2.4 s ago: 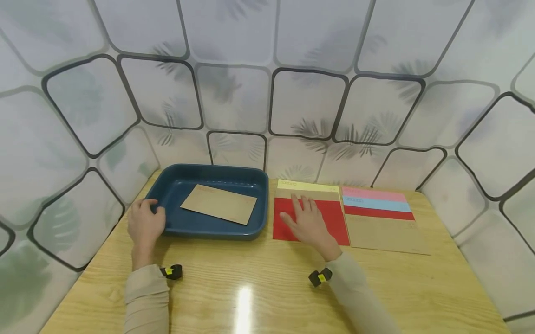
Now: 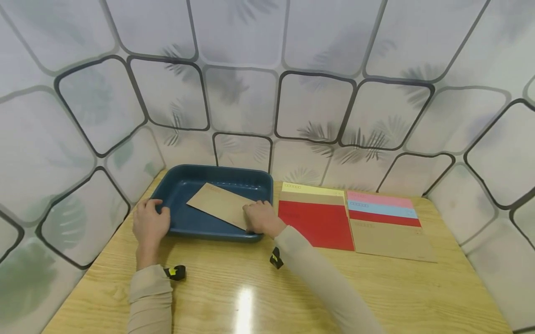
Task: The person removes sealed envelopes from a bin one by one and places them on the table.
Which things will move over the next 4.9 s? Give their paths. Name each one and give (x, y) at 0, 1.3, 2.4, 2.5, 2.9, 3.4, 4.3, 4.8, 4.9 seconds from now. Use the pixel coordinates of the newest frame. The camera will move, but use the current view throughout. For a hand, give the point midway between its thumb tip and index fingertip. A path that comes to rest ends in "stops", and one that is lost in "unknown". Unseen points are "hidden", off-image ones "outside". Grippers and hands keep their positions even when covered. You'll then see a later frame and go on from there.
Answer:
brown paper envelope: (223, 206) (222, 196) (222, 205) (223, 205) (222, 202) (229, 196) (267, 193) (288, 202) (295, 204)
right hand: (246, 221) (250, 212) (252, 201) (251, 202) (250, 200) (257, 191) (302, 193) (324, 204) (331, 206)

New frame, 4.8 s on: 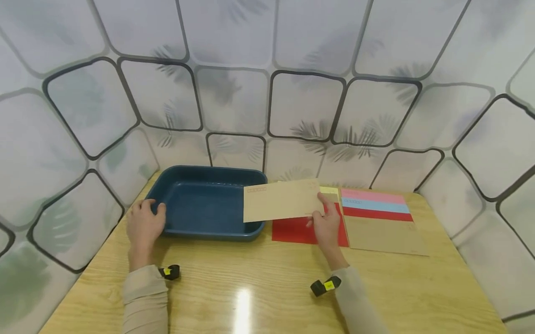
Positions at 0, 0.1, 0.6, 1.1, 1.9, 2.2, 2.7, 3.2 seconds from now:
brown paper envelope: (283, 200) (290, 202) (321, 212) (368, 217) (383, 237) (389, 245) stops
right hand: (317, 202) (325, 203) (357, 214) (408, 223) unknown

